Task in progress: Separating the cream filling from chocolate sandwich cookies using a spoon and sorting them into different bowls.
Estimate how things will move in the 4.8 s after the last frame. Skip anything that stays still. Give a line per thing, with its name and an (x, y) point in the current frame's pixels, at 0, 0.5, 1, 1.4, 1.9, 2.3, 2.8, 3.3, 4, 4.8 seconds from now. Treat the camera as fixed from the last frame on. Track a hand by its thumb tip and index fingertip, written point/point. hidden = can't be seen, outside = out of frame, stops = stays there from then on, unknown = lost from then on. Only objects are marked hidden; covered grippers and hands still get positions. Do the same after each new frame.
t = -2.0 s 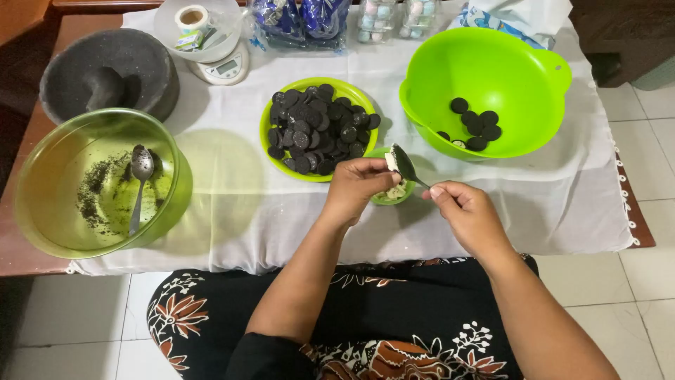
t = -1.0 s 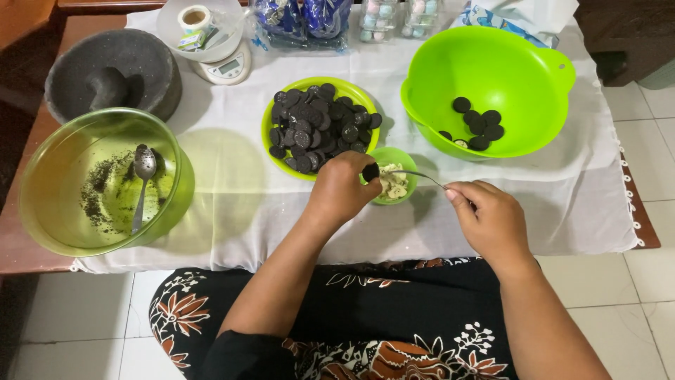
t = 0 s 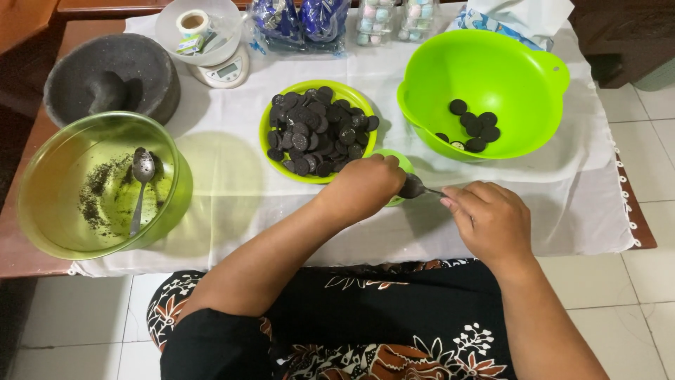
metal spoon: (424, 189) (426, 188) (434, 172) (418, 176) (424, 174) (427, 167) (441, 166) (440, 169) (428, 163) (430, 162)
chocolate cookie half: (377, 174) (374, 167) (370, 159) (386, 163) (389, 159) (393, 160) (381, 163) hidden hidden hidden
left hand: (377, 184)/(384, 183) (376, 180)/(381, 172) (371, 176)/(369, 150) (388, 175)/(384, 153) (394, 174)/(389, 149) (395, 176)/(390, 151) (382, 168)/(377, 146) (336, 124)/(359, 143) (356, 129)/(408, 148) (323, 142)/(394, 129)
right hand: (448, 198)/(448, 193) (456, 197)/(455, 193) (457, 196)/(447, 193) (447, 204)/(437, 200) (447, 201)/(438, 196) (449, 194)/(437, 191) (455, 187)/(440, 190) (454, 190)/(439, 193) (444, 195)/(433, 187) (443, 191)/(431, 184)

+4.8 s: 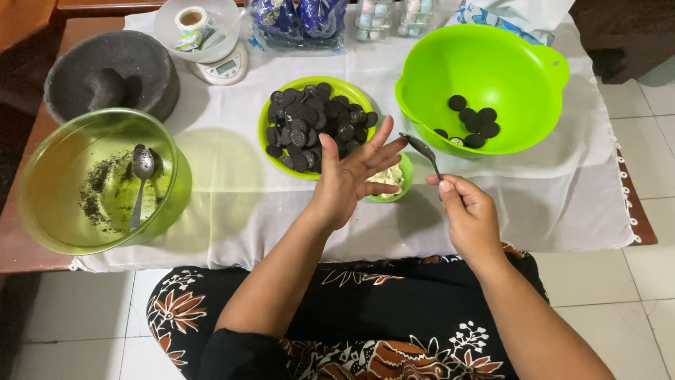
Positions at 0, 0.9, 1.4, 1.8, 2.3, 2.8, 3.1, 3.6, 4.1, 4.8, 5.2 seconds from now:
metal spoon: (429, 156) (441, 155) (443, 155) (445, 155) stops
left hand: (322, 135)/(393, 123) (353, 163)/(357, 164) (368, 162)/(371, 165) (367, 165)/(372, 167) (362, 153)/(367, 159) (363, 156)/(367, 160) (363, 157)/(367, 161) (367, 158)/(368, 162) (368, 156)/(370, 161) (323, 98)/(320, 98) (360, 176)/(362, 171)
right hand: (443, 186)/(430, 178) (454, 184)/(440, 179) (456, 185)/(444, 179) stops

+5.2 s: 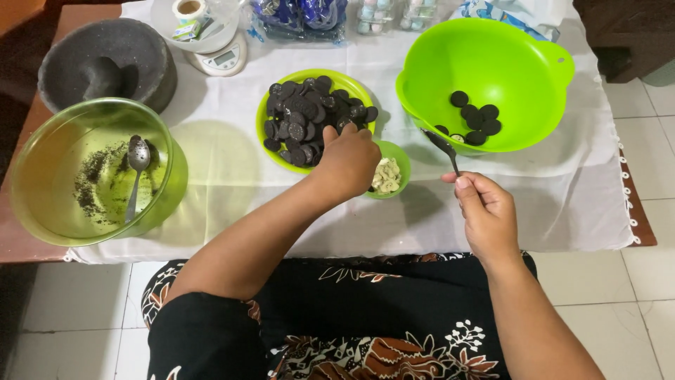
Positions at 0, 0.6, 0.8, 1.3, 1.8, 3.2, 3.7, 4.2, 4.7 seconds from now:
metal spoon: (449, 151) (451, 151) (452, 151) (449, 151) (449, 153) (455, 156) (453, 155) (452, 153) (539, 143)
left hand: (359, 170)/(362, 165) (360, 162)/(357, 163) (332, 90)/(329, 96) (307, 80)/(298, 81) (354, 164)/(356, 166) (347, 162)/(360, 167) (345, 136)/(356, 139) (316, 90)/(317, 87) (469, 94)/(480, 99)
right hand: (460, 182)/(446, 177) (460, 182)/(447, 177) (463, 182)/(449, 178) (460, 183)/(445, 179) (460, 181)/(446, 177) (465, 184)/(451, 179) (462, 185)/(449, 180) (463, 183)/(448, 181) (540, 175)/(524, 165)

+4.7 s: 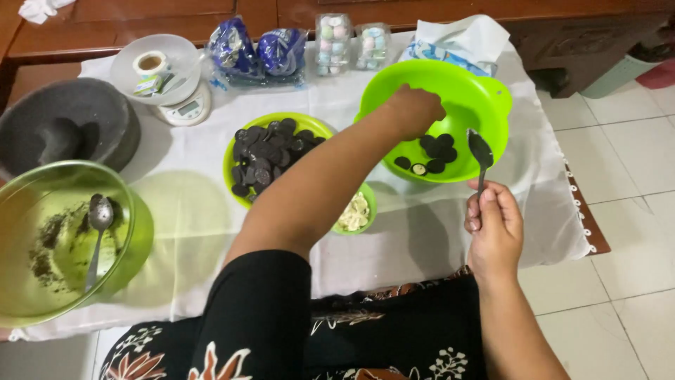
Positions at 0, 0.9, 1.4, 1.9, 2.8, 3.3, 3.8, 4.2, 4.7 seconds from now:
metal spoon: (483, 163) (460, 166) (367, 160) (365, 177) (389, 148) (387, 150) (379, 177) (368, 189) (367, 183)
chocolate sandwich cookie: hidden (433, 123) (353, 174) (360, 181) (328, 143) (252, 158) (327, 167) (343, 168) (349, 171)
left hand: (422, 118)/(433, 122) (431, 137)/(436, 114) (349, 178)/(351, 164) (355, 189)/(353, 176) (331, 177)/(325, 151) (269, 158)/(258, 151) (332, 184)/(323, 150) (348, 187)/(336, 154) (351, 190)/(341, 163)
right hand: (488, 192)/(473, 183) (465, 193)/(450, 188) (366, 185)/(371, 170) (367, 187)/(367, 183) (391, 169)/(385, 161) (393, 171)/(386, 164) (404, 191)/(382, 198) (388, 209)/(375, 216) (388, 203)/(375, 210)

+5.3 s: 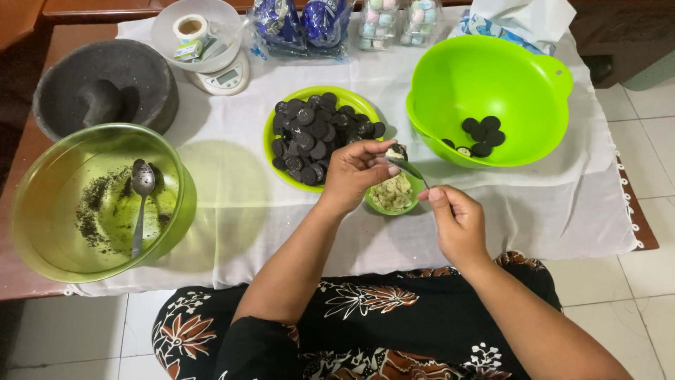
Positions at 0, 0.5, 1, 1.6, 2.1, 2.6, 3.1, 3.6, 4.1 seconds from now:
metal spoon: (416, 173) (431, 162) (419, 164) (423, 187) (465, 170) (465, 171) (540, 157) (566, 163) (567, 162)
chocolate sandwich cookie: (397, 153) (400, 162) (407, 170) (398, 161) (385, 188) (368, 156) hidden hidden hidden
left hand: (397, 173)/(388, 144) (399, 177)/(392, 145) (406, 183)/(402, 161) (398, 173)/(393, 150) (391, 195)/(405, 173) (370, 147)/(377, 140) (359, 94)/(350, 83) (466, 145)/(484, 128) (477, 145)/(474, 146)
right hand: (436, 192)/(421, 199) (447, 177)/(430, 183) (438, 179)/(425, 190) (452, 203)/(444, 210) (490, 185)/(474, 192) (480, 194)/(468, 195) (543, 182)/(524, 184) (569, 181)/(543, 182) (568, 180)/(542, 181)

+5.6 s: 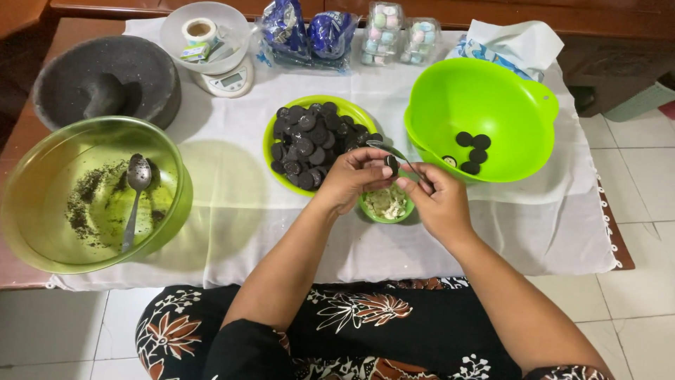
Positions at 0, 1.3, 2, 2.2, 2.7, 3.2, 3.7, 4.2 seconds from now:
metal spoon: (405, 160) (458, 135) (433, 139) (427, 142) (413, 172) (412, 172) (418, 168) (421, 167)
chocolate sandwich cookie: (391, 165) (424, 157) (405, 170) (402, 171) (385, 152) (393, 158) (394, 158) (402, 170)
left hand: (387, 171)/(387, 155) (320, 125)/(305, 106) (402, 191)/(401, 155) (402, 192)/(401, 161) (391, 168)/(381, 138) (396, 174)/(389, 146) (396, 173)/(387, 147) (398, 186)/(393, 153)
right hand: (400, 182)/(404, 168) (438, 161)/(437, 162) (420, 170)/(419, 172) (417, 174)/(415, 176) (433, 193)/(420, 192) (429, 197)/(417, 196) (432, 195)/(419, 194) (436, 191)/(424, 190)

